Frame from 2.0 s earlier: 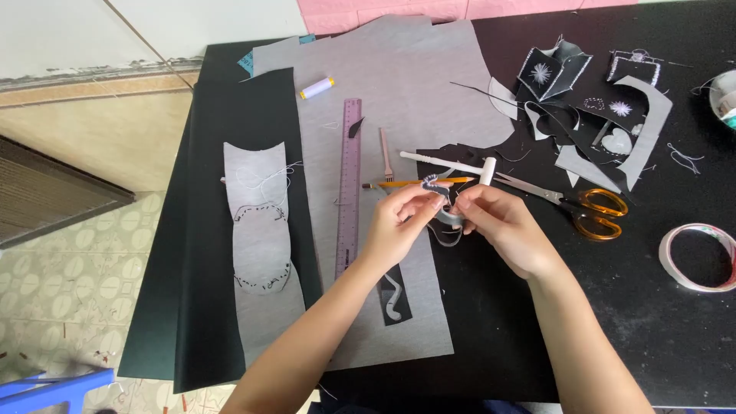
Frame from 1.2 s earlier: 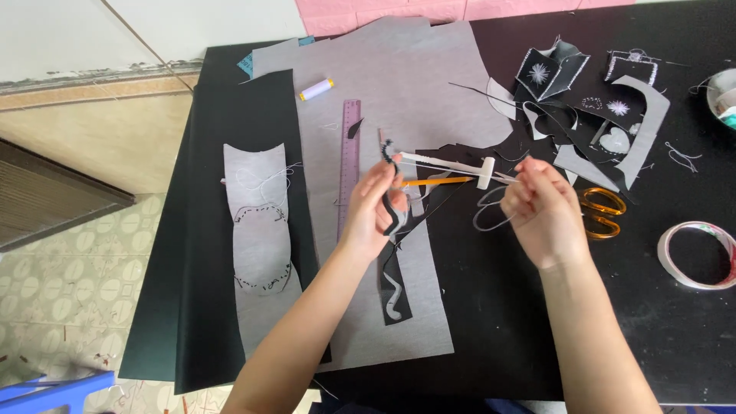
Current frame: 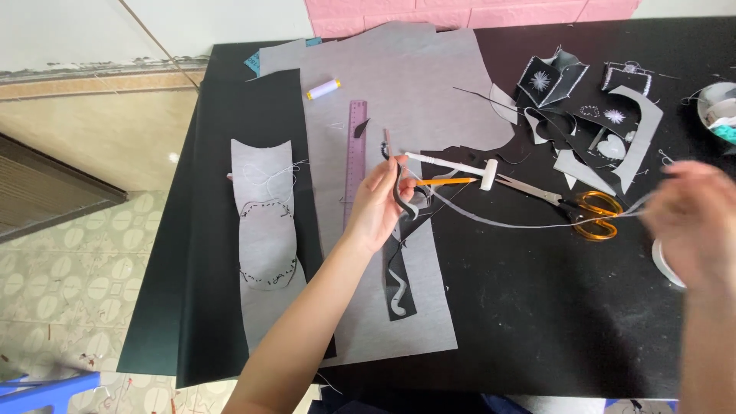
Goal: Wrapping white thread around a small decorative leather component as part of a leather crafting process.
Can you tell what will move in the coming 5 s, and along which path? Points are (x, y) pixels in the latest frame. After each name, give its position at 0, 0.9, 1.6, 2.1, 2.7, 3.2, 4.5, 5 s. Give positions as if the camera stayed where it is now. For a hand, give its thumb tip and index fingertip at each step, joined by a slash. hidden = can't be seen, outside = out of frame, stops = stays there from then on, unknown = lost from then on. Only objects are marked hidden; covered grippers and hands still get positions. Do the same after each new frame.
wavy black leather strip with white stitching: (399, 192) (435, 197) (440, 198) (435, 196) (426, 192) (386, 152) (400, 150) (392, 144)
white thread with needle: (529, 225) (460, 193) (461, 198) (466, 203) (488, 189) (457, 248) (499, 189) (508, 230)
left hand: (394, 164)/(405, 160) (434, 185)/(433, 178) (440, 190)/(439, 175) (435, 189)/(438, 173) (420, 171)/(420, 165) (351, 153)/(344, 144) (371, 160)/(370, 157) (350, 155)/(348, 146)
right hand: (682, 175)/(668, 172) (467, 184)/(458, 184) (466, 196)/(462, 197) (477, 191)/(472, 190) (528, 174)/(517, 177) (516, 267)/(519, 276) (624, 195)/(622, 197) unknown

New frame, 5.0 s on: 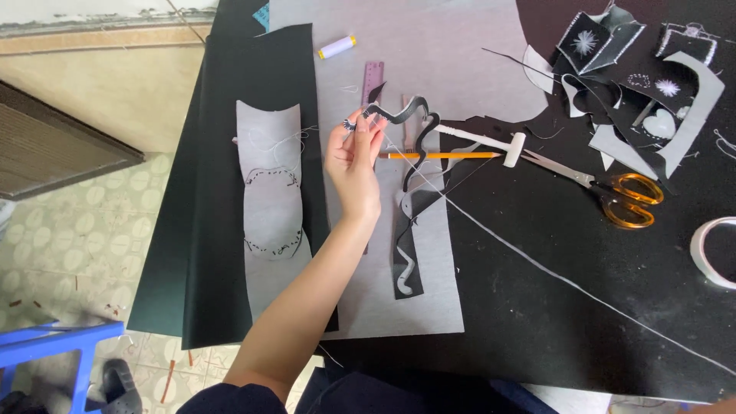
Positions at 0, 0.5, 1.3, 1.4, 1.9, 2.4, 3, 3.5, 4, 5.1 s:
wavy black leather strip with white stitching: (408, 112) (406, 106) (453, 150) (456, 152) (460, 156) (463, 156) (464, 157) (465, 158) (465, 157) (478, 163)
white thread with needle: (533, 216) (540, 267) (476, 233) (478, 233) (480, 232) (482, 231) (483, 232) (482, 232) (483, 232) (468, 228)
left hand: (361, 121)/(360, 111) (363, 121)/(361, 117) (443, 154)/(443, 152) (448, 156)/(446, 152) (452, 158)/(450, 150) (452, 159)/(451, 153) (451, 161)/(450, 154) (450, 165)/(450, 159) (450, 161)/(454, 153) (467, 180)/(478, 174)

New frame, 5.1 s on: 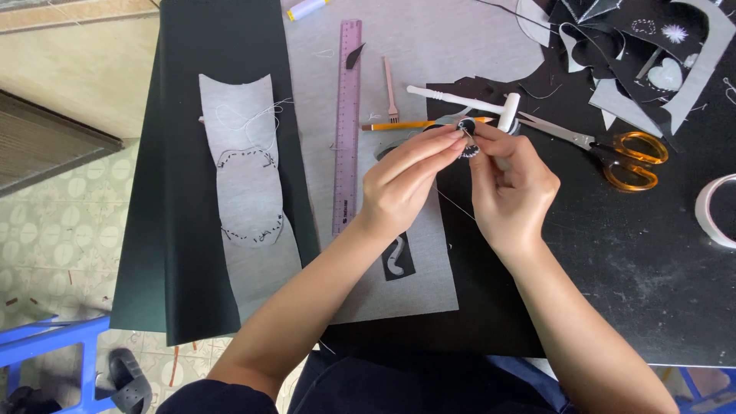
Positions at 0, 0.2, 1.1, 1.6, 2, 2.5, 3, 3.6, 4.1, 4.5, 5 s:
wavy black leather strip with white stitching: (466, 131) (468, 132) (444, 125) (451, 128) (462, 133) (458, 137) (442, 132) (458, 132) stops
left hand: (453, 152)/(466, 145) (455, 153)/(468, 147) (432, 135)/(431, 118) (439, 140)/(443, 128) (459, 159)/(473, 157) (461, 163)/(476, 162) (428, 140)/(437, 128) (446, 153)/(461, 146) (452, 161)/(471, 160) stops
right hand: (476, 143)/(475, 143) (480, 142)/(478, 143) (446, 141)/(452, 134) (454, 140)/(453, 135) (468, 148)/(466, 139) (474, 149)/(470, 143) (443, 147)/(443, 140) (459, 145)/(453, 142) (468, 149)/(465, 144) stops

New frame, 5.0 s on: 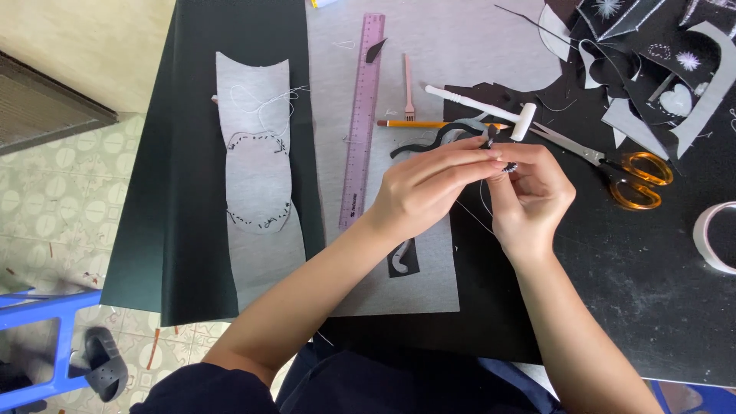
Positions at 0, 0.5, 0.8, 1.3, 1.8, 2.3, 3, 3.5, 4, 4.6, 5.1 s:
wavy black leather strip with white stitching: (485, 136) (460, 130) (479, 136) (488, 137) (490, 136) (495, 133) (493, 144) (501, 155) (501, 148) (499, 146) (484, 145)
white thread with needle: (477, 210) (466, 196) (482, 207) (480, 208) (476, 216) (479, 220) hidden hidden hidden hidden (474, 218)
left hand: (480, 162)/(501, 164) (447, 128)/(447, 110) (462, 141)/(472, 130) (478, 162)/(494, 164) (488, 166)/(502, 169) (489, 170)/(504, 168) (490, 180)/(512, 183) (494, 198)/(515, 203) (493, 184)/(519, 186) (489, 182)/(512, 180) (465, 161)/(486, 150)
right hand: (491, 152)/(493, 145) (473, 147)/(468, 147) (503, 135)/(494, 134) (505, 141)/(500, 137) (499, 149)/(492, 151) (502, 151)/(496, 156) (502, 158)/(488, 161) (504, 164)/(485, 155) (508, 168)/(509, 156) (503, 162)/(501, 158) (479, 151)/(478, 143)

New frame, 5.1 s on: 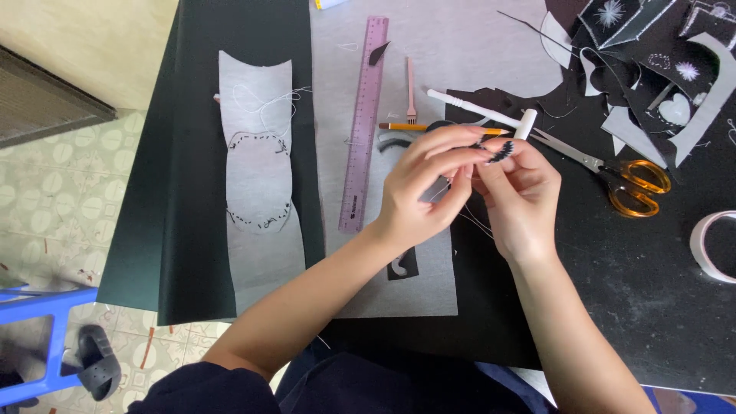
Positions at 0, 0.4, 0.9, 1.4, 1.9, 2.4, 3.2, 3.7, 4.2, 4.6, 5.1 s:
wavy black leather strip with white stitching: (485, 148) (488, 150) (451, 137) (462, 143) (492, 137) (506, 135) (522, 131) (564, 133) (581, 134) (553, 135) (544, 135)
white thread with needle: (474, 221) (483, 218) (461, 171) (469, 183) (485, 191) (489, 175) (499, 178) (532, 161) (496, 142) (461, 143) (448, 164)
left hand: (466, 164)/(488, 154) (488, 165)/(479, 140) (445, 127)/(440, 115) (458, 132)/(454, 119) (479, 150)/(478, 151) (479, 152)/(489, 165) (477, 149)/(497, 161) (488, 168)/(515, 182) (386, 127)/(422, 160) (384, 145)/(356, 122) (316, 52)/(297, 33)
right hand: (480, 154)/(479, 146) (489, 150)/(494, 146) (491, 156)/(482, 142) (488, 151)/(474, 151) (507, 143)/(506, 132) (509, 139)/(514, 132) (522, 134)/(529, 127) (595, 115)/(596, 121) (614, 112)/(619, 109) (574, 125)/(582, 114) (556, 130)/(565, 113)

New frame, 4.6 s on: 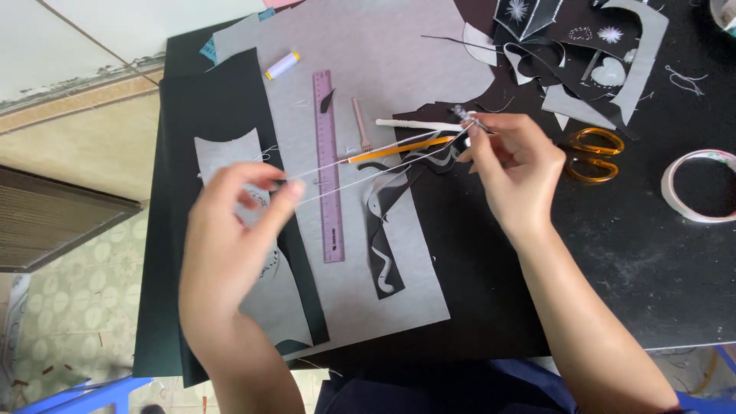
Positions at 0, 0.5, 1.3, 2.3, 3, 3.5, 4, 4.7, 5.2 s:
wavy black leather strip with white stitching: (460, 140) (451, 143) (430, 151) (430, 152) (430, 153) (428, 155) (422, 161) (414, 168) (415, 169)
white thread with needle: (374, 170) (379, 188) (420, 161) (428, 155) (425, 157) (426, 158) (421, 163) stops
left hand: (304, 191)/(284, 177) (241, 132)/(222, 123) (418, 165)/(417, 159) (421, 170)/(424, 167) (427, 172)/(429, 173) (429, 170)/(431, 173) (422, 174)/(426, 178) (413, 171)/(423, 170) (418, 173)/(410, 153)
right hand: (474, 128)/(476, 117) (461, 136)/(461, 120) (441, 149)/(437, 132) (442, 145)/(433, 134) (446, 145)/(433, 139) (445, 153)/(434, 141) (433, 163)/(429, 151) (421, 174)/(419, 162) (429, 158)/(422, 155)

